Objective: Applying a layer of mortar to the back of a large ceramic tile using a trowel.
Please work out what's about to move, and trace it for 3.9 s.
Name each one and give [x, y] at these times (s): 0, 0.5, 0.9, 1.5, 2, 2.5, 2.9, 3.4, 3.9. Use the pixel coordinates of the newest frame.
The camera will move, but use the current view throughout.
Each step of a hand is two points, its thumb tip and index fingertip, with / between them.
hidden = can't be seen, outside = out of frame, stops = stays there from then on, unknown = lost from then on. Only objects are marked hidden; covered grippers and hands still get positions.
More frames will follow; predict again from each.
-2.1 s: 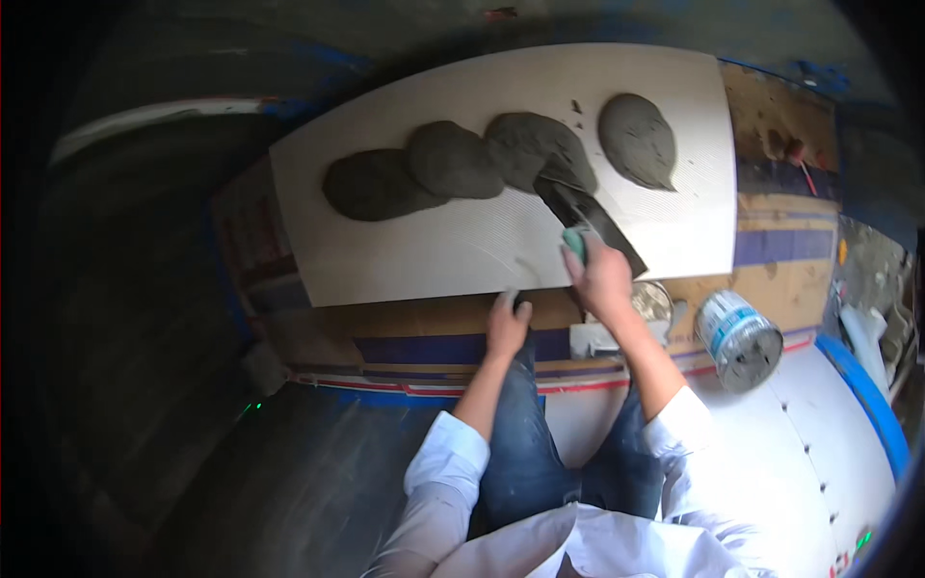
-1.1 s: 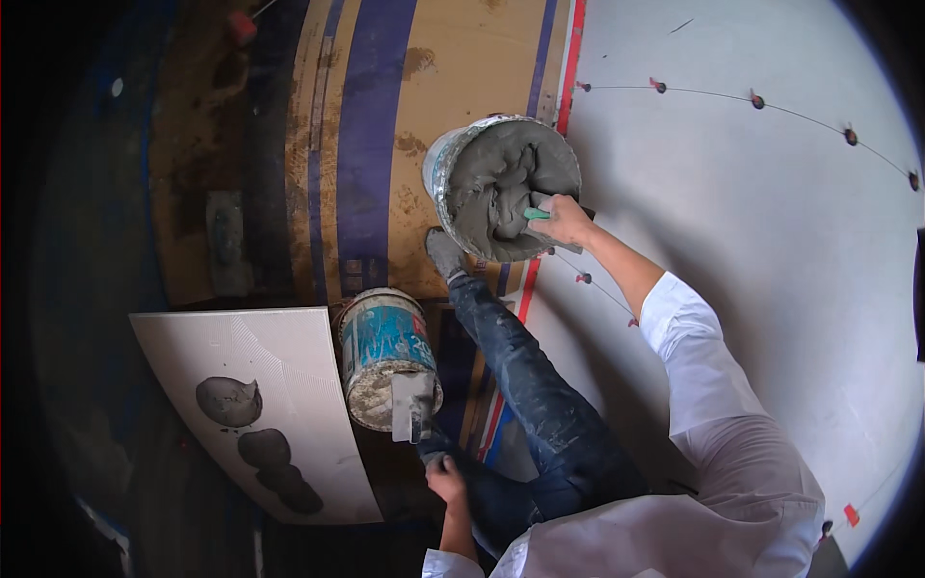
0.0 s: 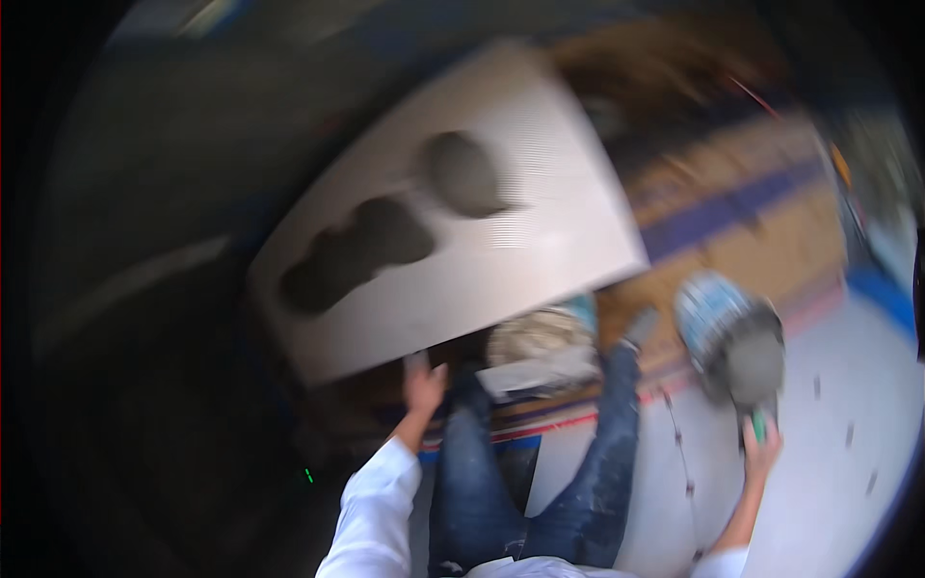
green-handled steel trowel: [756, 405] [326, 302] [490, 334] [753, 368] [720, 348] [740, 365] [684, 365] [628, 336] [720, 356]
left hand: [443, 364]/[421, 349] [450, 354]/[428, 335] [429, 377]/[416, 359] [463, 421]/[456, 414] [479, 426]/[468, 420] [462, 394]/[453, 379] [468, 351]/[437, 331] [415, 388]/[408, 378] [437, 426]/[431, 422]
right hand: [749, 419]/[753, 419] [327, 327]/[335, 314] [493, 371]/[513, 356] [739, 371]/[745, 376] [716, 358]/[720, 364] [736, 383]/[740, 387] [674, 384]/[683, 376] [638, 364]/[645, 356] [708, 364]/[716, 368]

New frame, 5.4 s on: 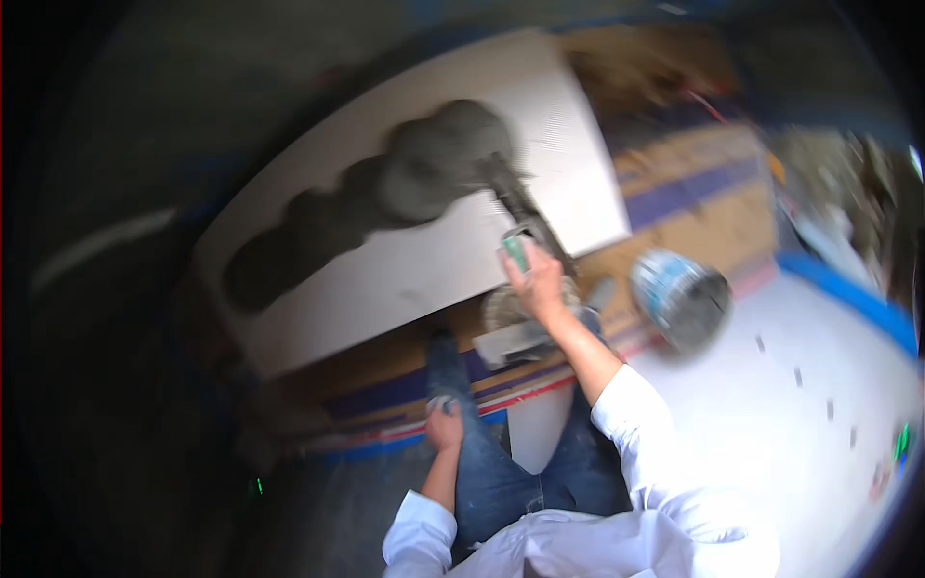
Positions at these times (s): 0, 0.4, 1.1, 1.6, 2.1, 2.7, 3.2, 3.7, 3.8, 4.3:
green-handled steel trowel: [523, 224] [682, 346] [672, 339] [654, 401] [635, 501] [588, 491] [552, 482] [495, 515] [467, 509] [374, 394]
left hand: [454, 402]/[446, 399] [435, 402]/[429, 402] [430, 404]/[420, 403] [448, 374]/[441, 369] [856, 361]/[855, 329] unknown
right hand: [499, 255]/[510, 248] [661, 340]/[669, 339] [670, 351]/[666, 351] [666, 396]/[651, 407] [648, 502]/[622, 503] [664, 508]/[639, 496] [561, 475]/[551, 486] [503, 520]/[505, 520] [476, 528]/[480, 521] [369, 401]/[381, 399]

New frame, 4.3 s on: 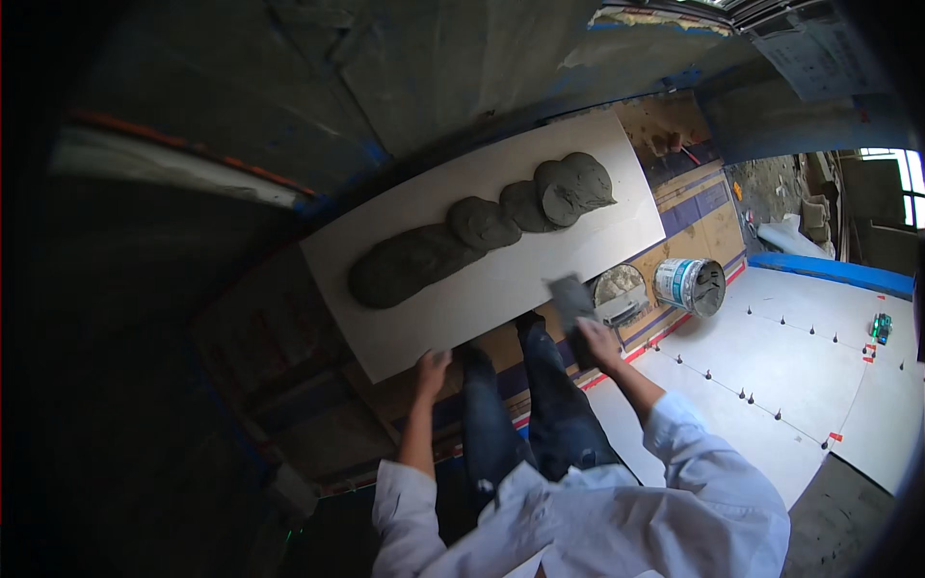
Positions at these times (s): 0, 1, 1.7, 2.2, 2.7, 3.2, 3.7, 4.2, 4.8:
green-handled steel trowel: [578, 318] [625, 192] [437, 279] [405, 271] [404, 266] [385, 274] [337, 220] [338, 262] [369, 248]
left hand: [447, 349]/[446, 347] [449, 325]/[434, 327] [461, 344]/[447, 336] [460, 398]/[453, 395] [455, 390]/[449, 389] stops
right hand: [580, 319]/[577, 325] [635, 187]/[629, 197] [452, 269]/[447, 288] [410, 285]/[404, 270] [418, 254]/[416, 272] [394, 280]/[397, 271] [333, 210]/[349, 211] [336, 256]/[349, 256] [366, 247]/[375, 247]

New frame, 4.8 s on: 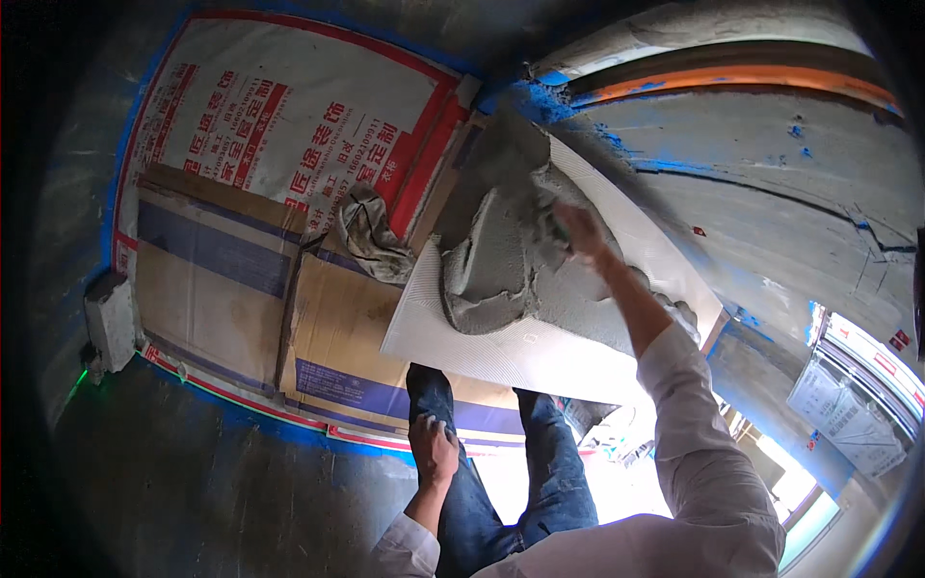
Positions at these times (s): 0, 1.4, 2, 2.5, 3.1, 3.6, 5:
green-handled steel trowel: [538, 210] [445, 266] [457, 362] [428, 403] [587, 310] [661, 348] [561, 212]
left hand: [446, 432]/[439, 425] [428, 475]/[405, 476] [412, 481]/[389, 484] [408, 477]/[386, 476] [410, 464]/[387, 467] [429, 458]/[403, 455] [457, 434]/[430, 425]
right hand: [546, 209]/[537, 214] [447, 268]/[452, 274] [477, 383]/[468, 385] [443, 430]/[448, 424] [564, 324]/[572, 321] [672, 354]/[660, 360] [547, 238]/[555, 227]

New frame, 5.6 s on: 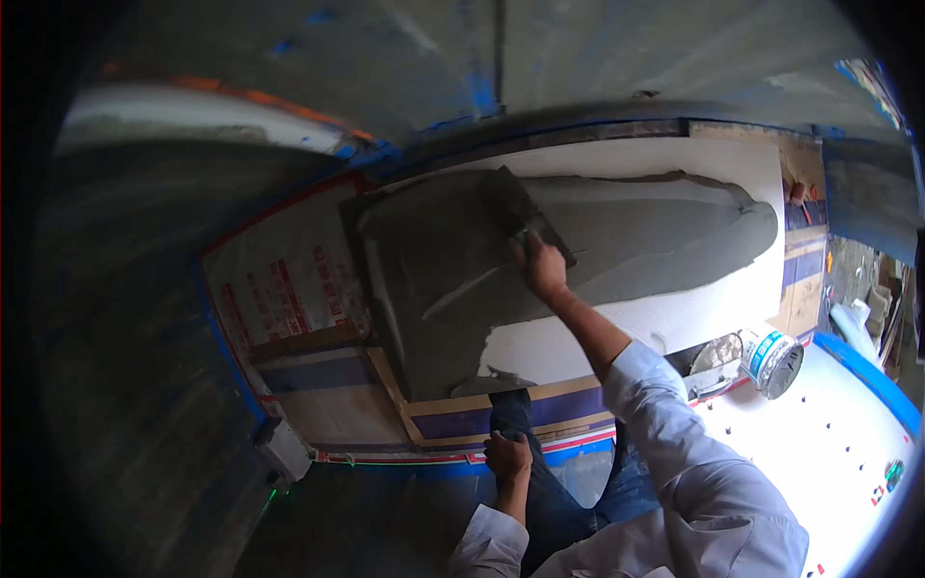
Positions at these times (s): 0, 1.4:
green-handled steel trowel: [526, 221] [747, 215]
right hand: [511, 244]/[525, 239] [756, 222]/[743, 221]

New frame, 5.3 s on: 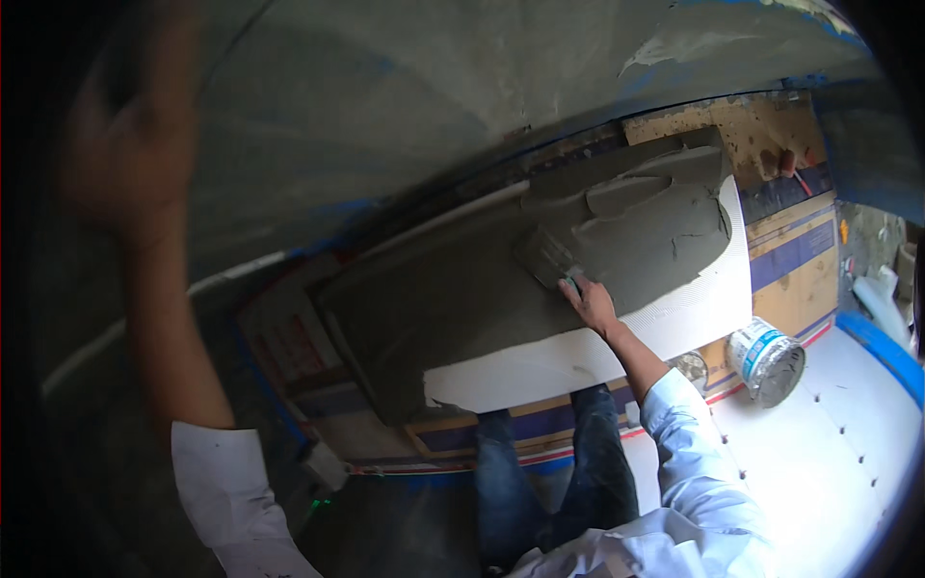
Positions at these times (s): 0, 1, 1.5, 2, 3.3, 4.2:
green-handled steel trowel: [556, 269] [576, 189] [448, 257] [536, 238] [403, 242] [508, 349]
left hand: [223, 65]/[157, 38] [500, 458]/[477, 458] [491, 460]/[470, 460] [486, 464]/[466, 464] [495, 460]/[473, 460] [494, 463]/[472, 463]
right hand: [563, 289]/[572, 290] [573, 181]/[587, 191] [448, 267]/[466, 261] [542, 236]/[553, 251] [393, 255]/[414, 249] [513, 357]/[524, 351]

